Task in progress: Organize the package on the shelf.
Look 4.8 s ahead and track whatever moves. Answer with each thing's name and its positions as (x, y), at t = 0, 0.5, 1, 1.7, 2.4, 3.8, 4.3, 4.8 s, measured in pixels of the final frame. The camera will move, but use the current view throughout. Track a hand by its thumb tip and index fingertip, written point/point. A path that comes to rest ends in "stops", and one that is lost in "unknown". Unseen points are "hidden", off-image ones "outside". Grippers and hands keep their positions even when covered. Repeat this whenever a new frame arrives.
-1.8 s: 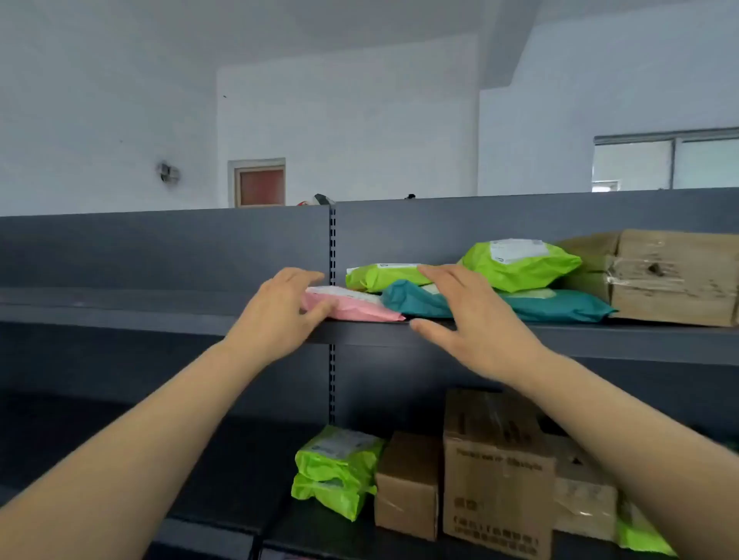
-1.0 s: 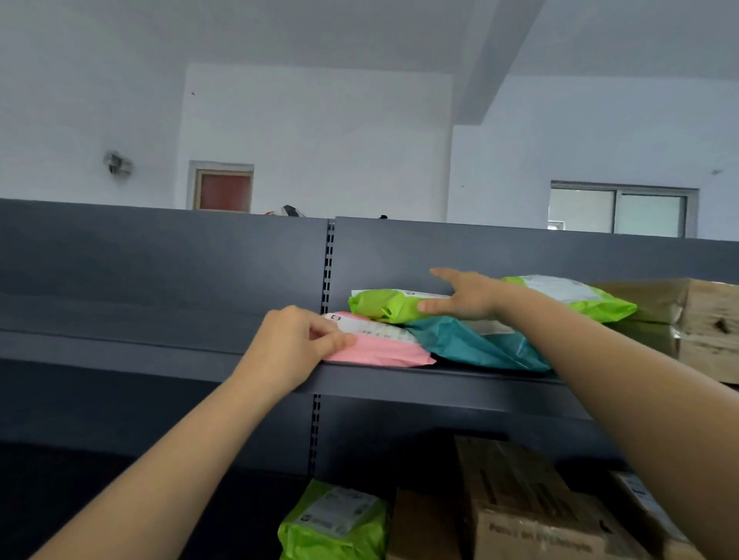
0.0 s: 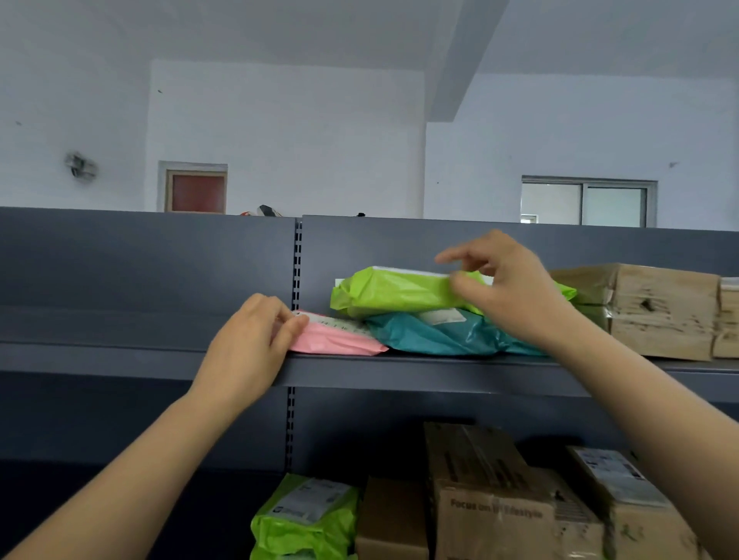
pink mailer bag: (333, 337) (325, 341) (300, 278) (303, 330) (255, 324) stops
lime green mailer bag: (398, 292) (379, 311) (431, 273) (352, 252) (330, 310) (324, 300) (295, 297) (295, 297)
teal mailer bag: (434, 333) (434, 333) (434, 333) (434, 333) (422, 329) (446, 292) (403, 263) (403, 262)
left hand: (303, 315)/(292, 325) (324, 318)/(290, 305) (279, 299)/(250, 255) (246, 300)/(233, 287) (339, 306)/(322, 288) (349, 307)/(334, 323) (341, 205)/(370, 243) (399, 287)/(388, 240)
right hand: (447, 277)/(431, 255) (421, 338)/(401, 302) (472, 315)/(466, 298) (388, 270)/(382, 250) (424, 357)/(430, 295) (476, 281)/(481, 294) (465, 298)/(449, 258) (457, 305)/(431, 290)

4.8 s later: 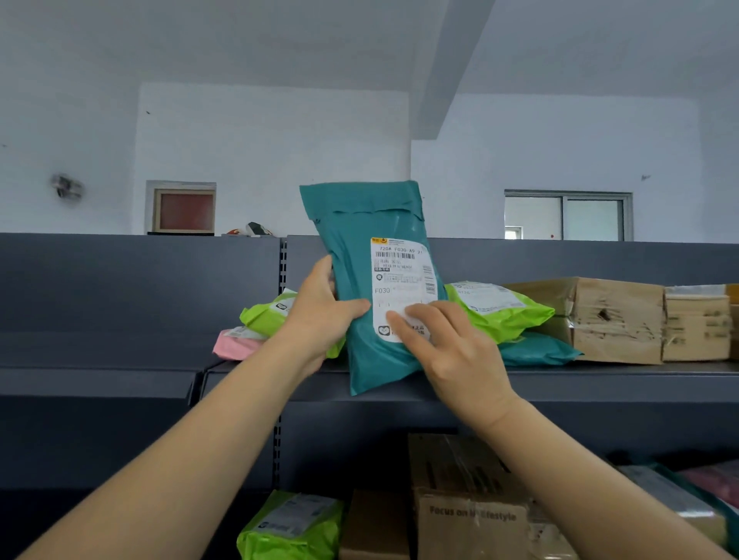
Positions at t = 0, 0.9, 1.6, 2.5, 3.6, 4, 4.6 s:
teal mailer bag: (376, 281) (395, 353) (394, 362) stops
lime green mailer bag: (497, 309) (457, 314) (406, 254) (389, 311) (347, 306) stops
teal mailer bag: (537, 350) (537, 350) (537, 350) (537, 350) (519, 314) (491, 336) (477, 257)
left hand: (371, 304)/(361, 261) (397, 363)/(378, 334) (434, 271)/(427, 271) (414, 307)/(403, 273) (465, 254)/(462, 294) (447, 329)/(449, 312) (441, 291)/(437, 229)
right hand: (423, 320)/(399, 306) (436, 333)/(461, 262) (422, 320)/(455, 244) (404, 313)/(400, 319) (534, 294)/(520, 315) (532, 322)/(529, 306) (570, 311)/(563, 292)

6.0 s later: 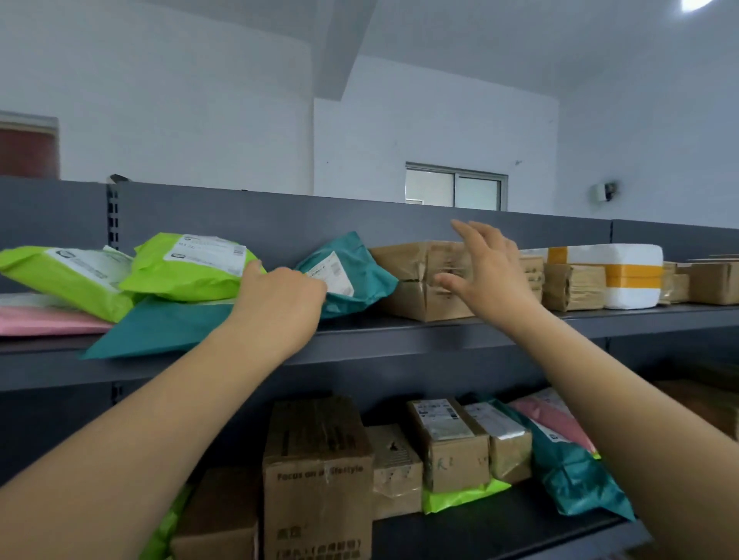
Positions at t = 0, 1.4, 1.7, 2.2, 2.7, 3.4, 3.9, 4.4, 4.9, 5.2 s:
teal mailer bag: (343, 277) (306, 303) stops
large cardboard box: (430, 279) (469, 244) (446, 280) (446, 281) (439, 281) (415, 281) stops
medium cardboard box: (532, 278) (532, 278) (532, 278) (532, 278) (506, 284) (512, 283) (535, 265) (558, 251) (537, 280) (521, 285)
left hand: (307, 294)/(317, 293) (453, 259)/(433, 238) (456, 251)/(418, 242) (493, 272)/(453, 231) (497, 283)/(448, 237) (528, 245)/(489, 230) (535, 261)/(517, 258) (553, 290)/(553, 254) (552, 283)/(520, 257) (578, 271)/(541, 257)
right hand: (435, 274)/(453, 220) (493, 296)/(518, 249) (476, 281)/(488, 237) (522, 278)/(533, 229) (506, 281)/(512, 251) (549, 267)/(537, 249) (562, 277)/(580, 254) (582, 294)/(605, 254) (575, 287)/(587, 242) (592, 285)/(589, 242)

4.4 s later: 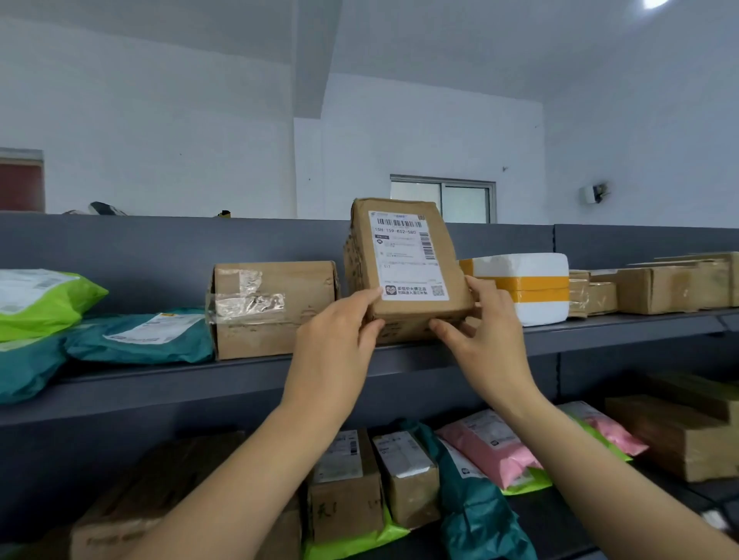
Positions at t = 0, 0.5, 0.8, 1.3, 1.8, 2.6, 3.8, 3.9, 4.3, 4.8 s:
medium cardboard box: (406, 269) (408, 301) (416, 304) (378, 303) (368, 304) stops
small taped cardboard box: (473, 312) (473, 312) (473, 312) (475, 303) (461, 301) (473, 283) (453, 305) (455, 304) (417, 304) (417, 304)
white foam box with yellow tape: (525, 288) (525, 288) (525, 288) (525, 288) (525, 288) (525, 288) (524, 289) (523, 289) (539, 290) (576, 245)
left hand: (382, 316)/(382, 274) (392, 306)/(364, 278) (437, 290)/(403, 274) (442, 293)/(418, 256) (466, 301)/(450, 275) (476, 291)/(459, 270) (489, 288)/(464, 276) (494, 287)/(468, 270) (539, 282)/(518, 244) (576, 292)/(553, 276)
right hand: (432, 317)/(458, 270) (431, 308)/(444, 257) (457, 304)/(455, 256) (487, 295)/(482, 257) (475, 308)/(474, 273) (494, 303)/(499, 278) (549, 262)/(562, 233) (547, 267)/(561, 236) (552, 276)/(552, 248) (583, 302)/(604, 273)

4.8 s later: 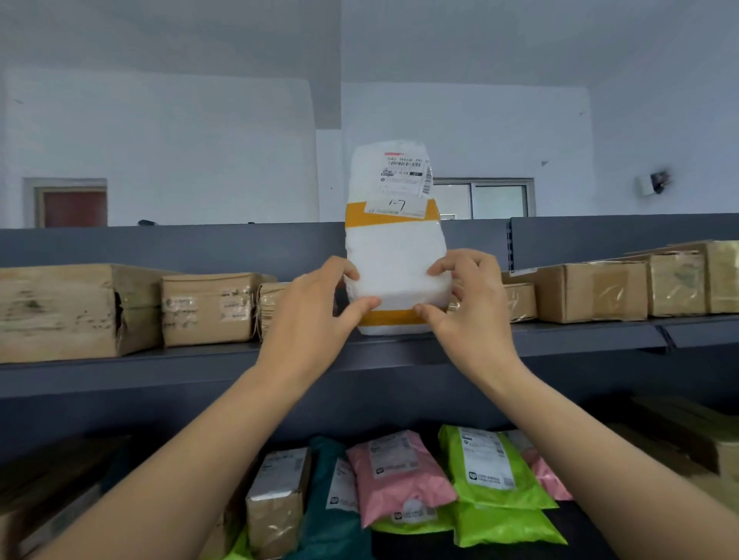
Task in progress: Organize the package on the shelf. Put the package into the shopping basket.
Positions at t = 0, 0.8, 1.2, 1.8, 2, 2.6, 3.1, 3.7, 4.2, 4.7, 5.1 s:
white foam box with yellow tape: (394, 237) (379, 292) (370, 293) (388, 293) (392, 293) (397, 292) (397, 292) (397, 292) (397, 292) (397, 292) hidden
cardboard box with blue-bordered sticker: (439, 292) (439, 292) (439, 292) (448, 298) (462, 297) (530, 279) (535, 283) (510, 281) (573, 231) (697, 361) outside
left hand: (380, 294)/(358, 275) (362, 278)/(340, 240) (360, 261)/(341, 242) (385, 267)/(368, 245) (387, 275)/(367, 242) (505, 286)/(478, 271) (525, 286)/(504, 279) (527, 300)/(480, 263) (558, 289)/(518, 232) (658, 431)/(612, 338) outside
right hand: (415, 307)/(427, 270) (398, 281)/(422, 243) (394, 295)/(406, 253) (428, 282)/(454, 268) (445, 277)/(469, 263) (508, 313)/(530, 259) (508, 324)/(530, 265) (497, 327)/(499, 277) (542, 287)/(537, 264) (703, 392)/(736, 370) outside

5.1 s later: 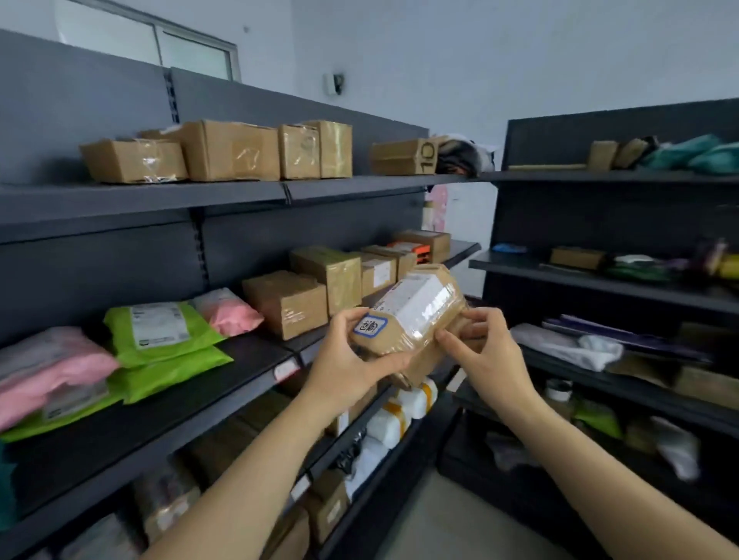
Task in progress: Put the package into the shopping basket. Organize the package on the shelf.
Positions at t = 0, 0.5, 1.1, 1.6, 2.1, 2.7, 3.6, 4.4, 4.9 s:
cardboard box with blue-bordered sticker: (410, 318) outside outside (732, 433) (706, 515) (633, 530) (670, 459) hidden hidden
left hand: (410, 360)/(376, 311) (701, 464)/(668, 386) outside (707, 445)/(702, 416) (650, 476)/(635, 462) (624, 507)/(615, 490) (576, 386)/(570, 377) (238, 394)/(210, 376) (48, 282)/(2, 195)
right hand: (438, 328)/(460, 312) outside outside outside (718, 533)/(734, 532) (627, 543)/(646, 554) (627, 409)/(616, 393) (346, 314)/(321, 274) (175, 218)/(157, 169)

